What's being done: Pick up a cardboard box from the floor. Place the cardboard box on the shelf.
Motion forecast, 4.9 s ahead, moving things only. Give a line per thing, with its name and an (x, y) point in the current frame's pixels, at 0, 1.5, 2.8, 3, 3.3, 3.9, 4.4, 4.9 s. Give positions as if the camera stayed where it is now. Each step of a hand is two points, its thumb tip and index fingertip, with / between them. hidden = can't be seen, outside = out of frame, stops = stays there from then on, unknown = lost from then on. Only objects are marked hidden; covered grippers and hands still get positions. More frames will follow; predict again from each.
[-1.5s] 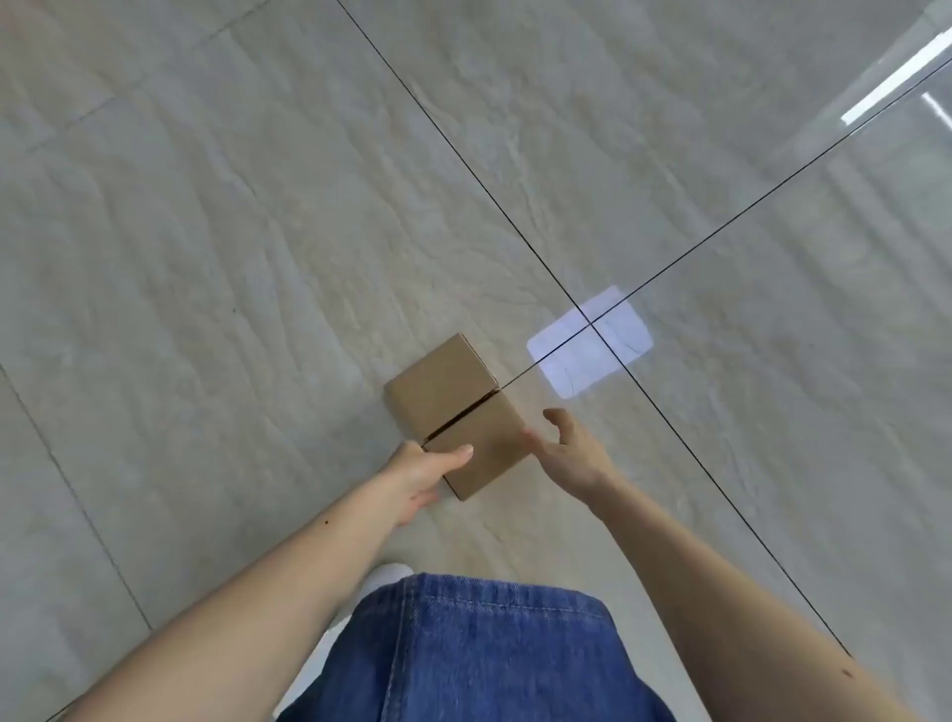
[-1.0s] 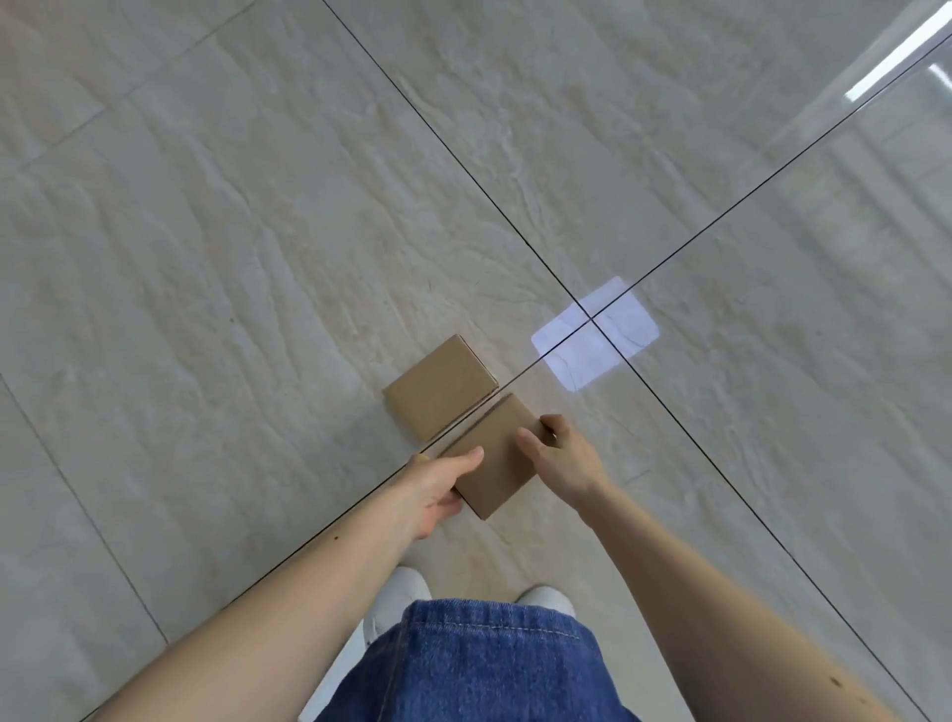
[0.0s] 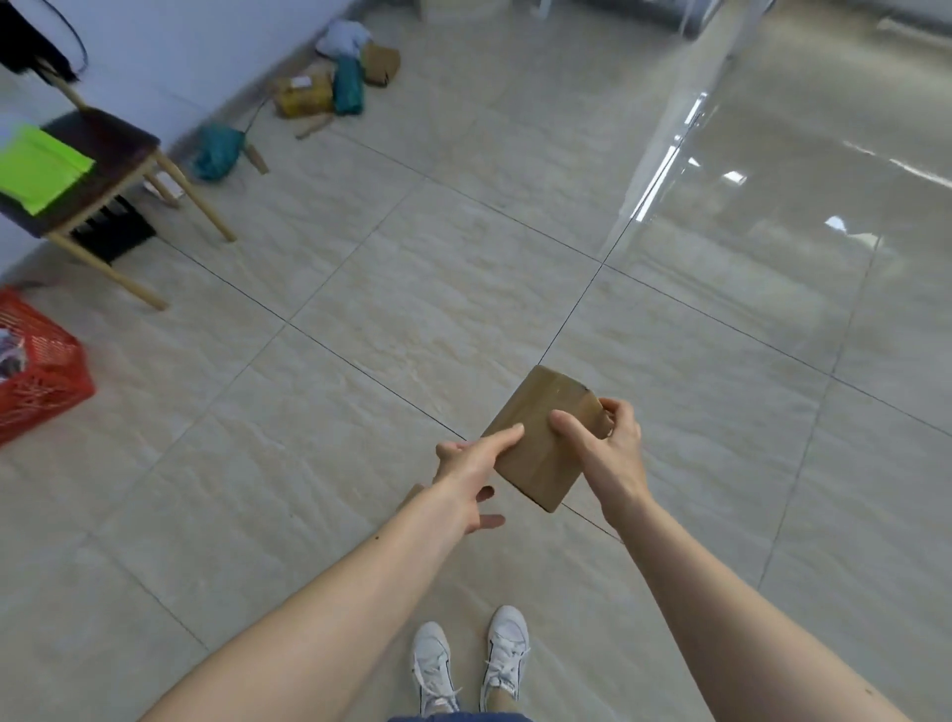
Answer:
small cardboard box with white label: (546, 438) (664, 400) (695, 403) (688, 426) (689, 388) (732, 338) (822, 255) outside
left hand: (526, 424)/(486, 445) (648, 394)/(619, 313) (641, 361)/(615, 355) (662, 372)/(632, 384) (665, 352)/(646, 365) (736, 303)/(671, 285) (836, 220)/(733, 216) outside
right hand: (555, 411)/(585, 400) (836, 338)/(746, 362) (797, 370)/(778, 362) (800, 372)/(771, 368) (810, 327)/(800, 326) (820, 304)/(813, 301) (927, 244)/(895, 250) outside

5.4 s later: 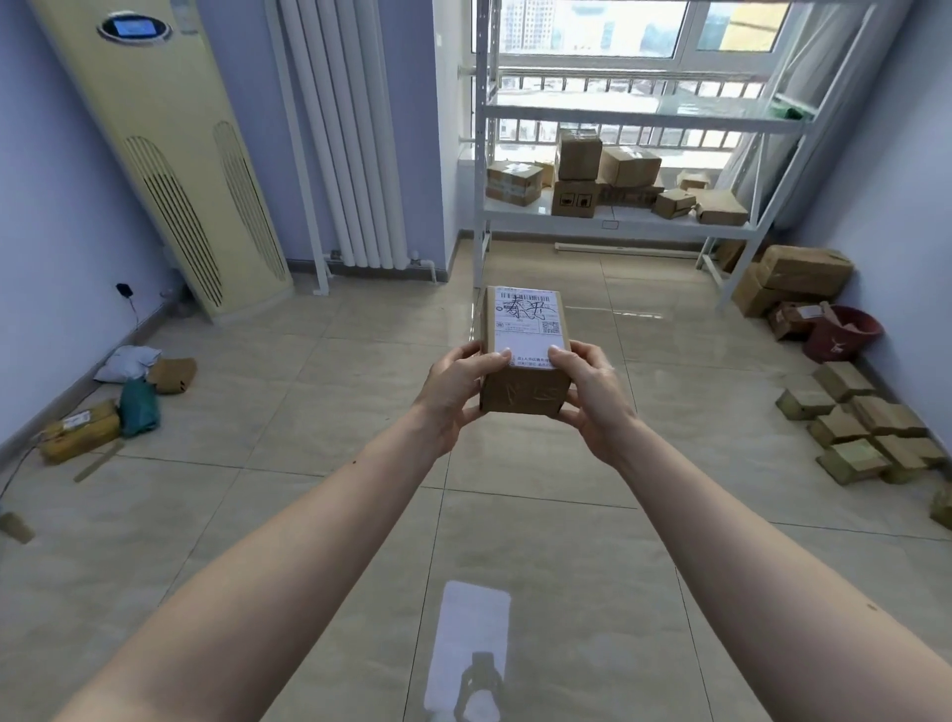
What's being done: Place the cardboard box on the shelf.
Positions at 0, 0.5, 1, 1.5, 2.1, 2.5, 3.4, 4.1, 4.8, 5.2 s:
small cardboard box with white label: (524, 350) (525, 266) (537, 197) (525, 149) (543, 119) (540, 112) (537, 87) stops
left hand: (509, 357)/(492, 344) (513, 259)/(498, 262) (530, 190)/(517, 194) (517, 141)/(508, 148) (537, 112)/(528, 117) (535, 105)/(529, 111) (532, 86)/(532, 88) (530, 87)/(532, 90) (532, 97)/(526, 92) (529, 96)/(528, 89)
right hand: (547, 350)/(553, 345) (534, 268)/(546, 263) (546, 196)/(553, 196) (530, 147)/(537, 151) (548, 120)/(553, 120) (544, 110)/(549, 113) (539, 85)/(546, 87) (538, 87)/(544, 91) (538, 97)/(546, 92) (539, 95)/(545, 90)

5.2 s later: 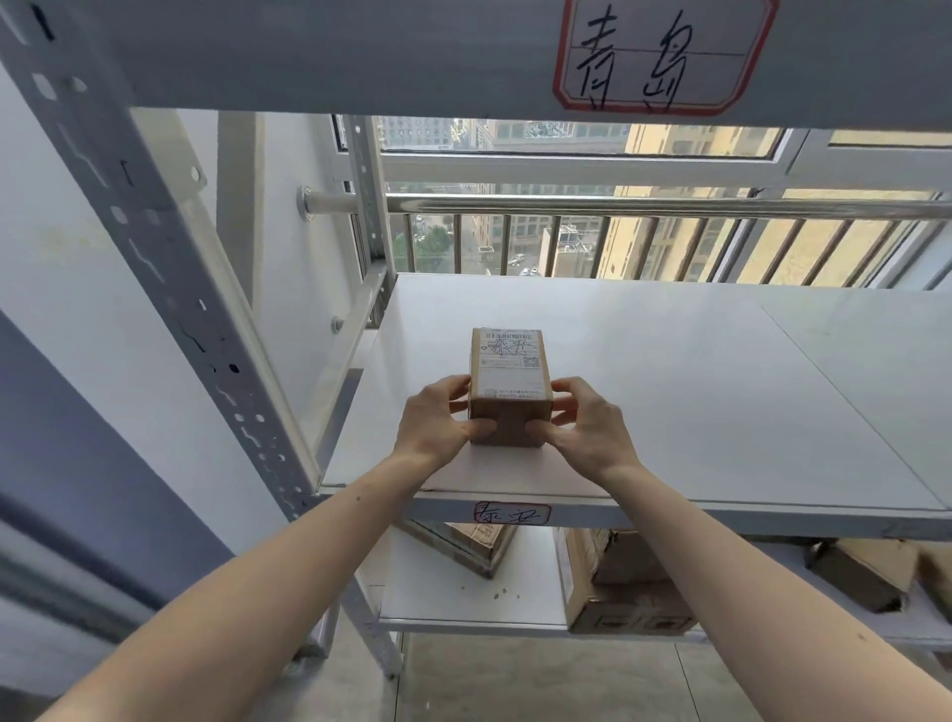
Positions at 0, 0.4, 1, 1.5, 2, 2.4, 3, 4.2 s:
small cardboard box with white label: (510, 387) (505, 359) (504, 343) (505, 344) (505, 344) (505, 344) hidden hidden
left hand: (492, 426)/(482, 380) (487, 395)/(478, 356) (488, 380)/(482, 352) (468, 358)/(438, 340) (372, 402)/(365, 395) (172, 589)/(173, 581) unknown
right hand: (529, 424)/(546, 387) (523, 392)/(538, 361) (518, 373)/(536, 344) (533, 370)/(554, 352) (456, 396)/(455, 384) (291, 523)/(283, 510) unknown

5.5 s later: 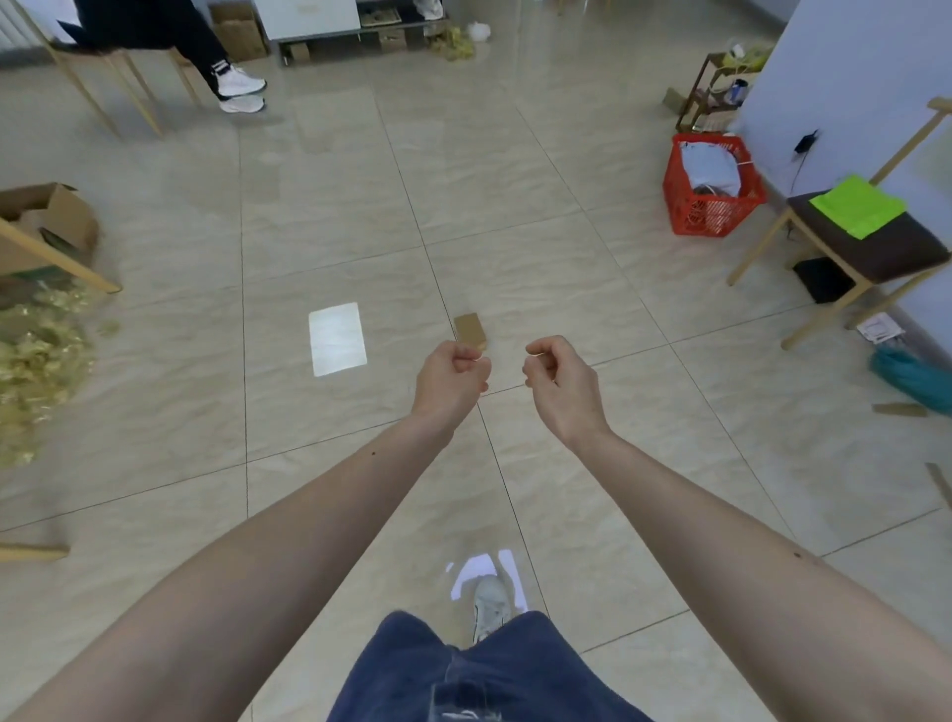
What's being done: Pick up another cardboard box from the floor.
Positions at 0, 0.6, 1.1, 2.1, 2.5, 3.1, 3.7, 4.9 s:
left hand: (484, 359)/(479, 355) (398, 216)/(398, 215) (404, 151)/(406, 151) (439, 85)/(440, 84) (480, 97)/(479, 92) (510, 114)/(512, 114) (489, 161)/(490, 164) (472, 327)/(484, 334)
right hand: (533, 362)/(525, 355) (439, 230)/(435, 225) (437, 170)/(435, 166) (450, 122)/(455, 125) (472, 136)/(479, 140) (485, 138)/(490, 141) (457, 171)/(460, 176) (464, 331)/(454, 343)

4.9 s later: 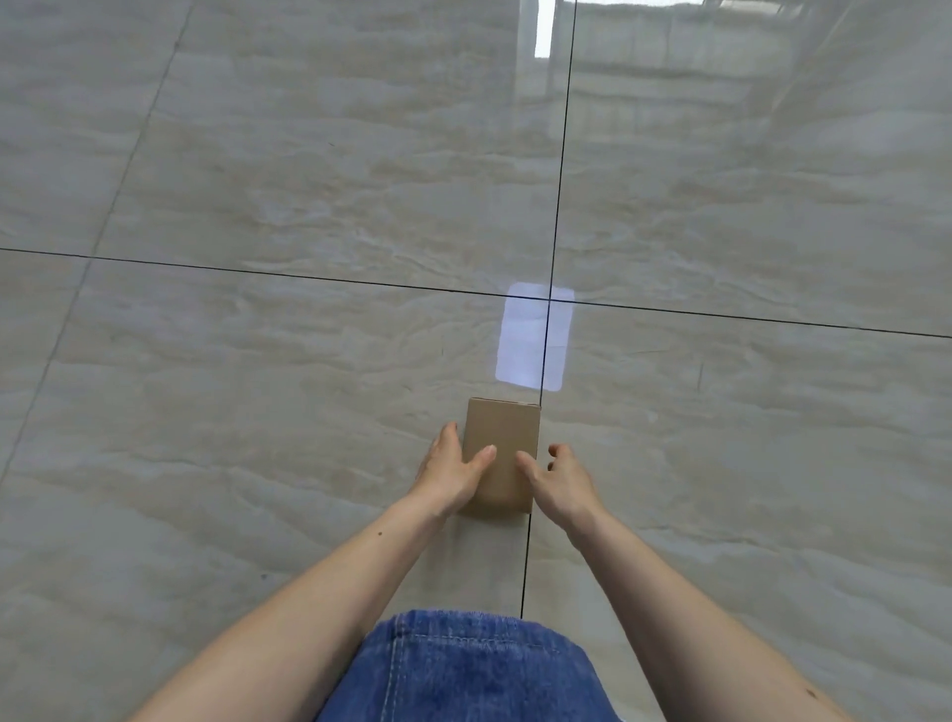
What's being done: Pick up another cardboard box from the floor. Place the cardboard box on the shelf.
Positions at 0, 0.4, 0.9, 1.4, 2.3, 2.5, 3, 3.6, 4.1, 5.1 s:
small cardboard box with white label: (500, 454) (501, 449) (524, 445) hidden hidden hidden hidden hidden hidden hidden
left hand: (492, 447)/(460, 430) (492, 449)/(475, 434) (510, 443)/(476, 422) unknown
right hand: (518, 449)/(548, 448) (518, 447)/(522, 455) (553, 437)/(548, 447) unknown

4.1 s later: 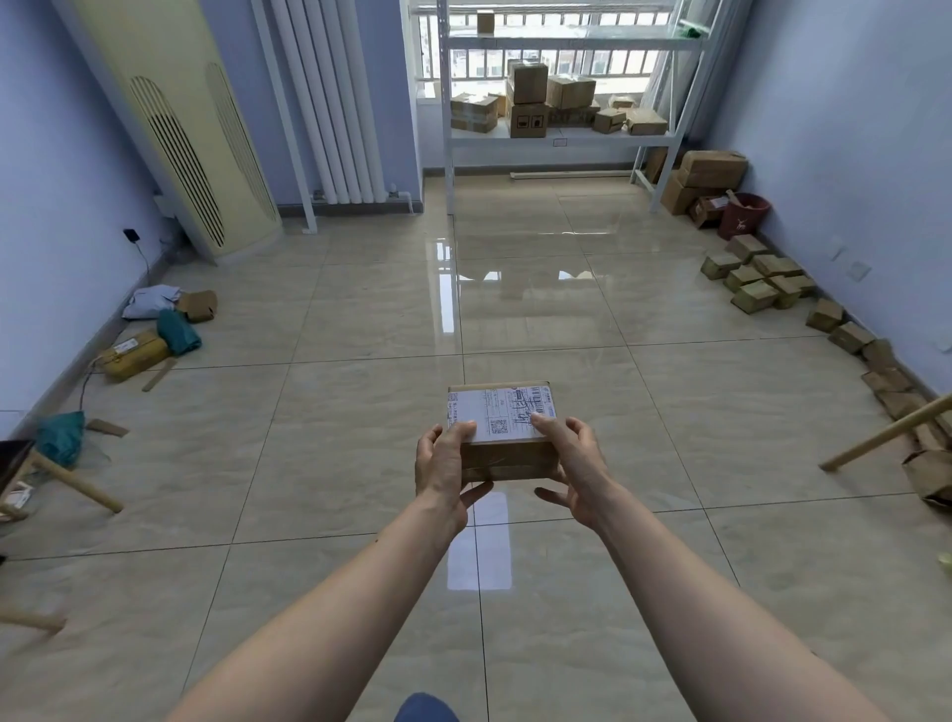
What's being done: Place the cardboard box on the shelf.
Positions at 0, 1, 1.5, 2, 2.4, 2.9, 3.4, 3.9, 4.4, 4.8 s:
small cardboard box with white label: (503, 430) (505, 417) (473, 380) (488, 298) (515, 222) (495, 163) (504, 121) (498, 88) (485, 57) (489, 35)
left hand: (475, 426)/(453, 427) (475, 402)/(469, 416) (454, 369)/(437, 371) (479, 289)/(465, 288) (510, 223)/(507, 209) (492, 168)/(492, 160) (501, 126)/(501, 123) (496, 89)/(495, 86) (483, 58)/(477, 57) (488, 37)/(482, 34)
right hand: (529, 419)/(553, 421) (520, 406)/(522, 405) (490, 379)/(503, 386) (508, 300)/(514, 304) (532, 230)/(536, 228) (509, 171)/(513, 171) (514, 123)/(519, 126) (506, 88)/(510, 92) (492, 58)/(496, 61) (496, 36)/(500, 38)

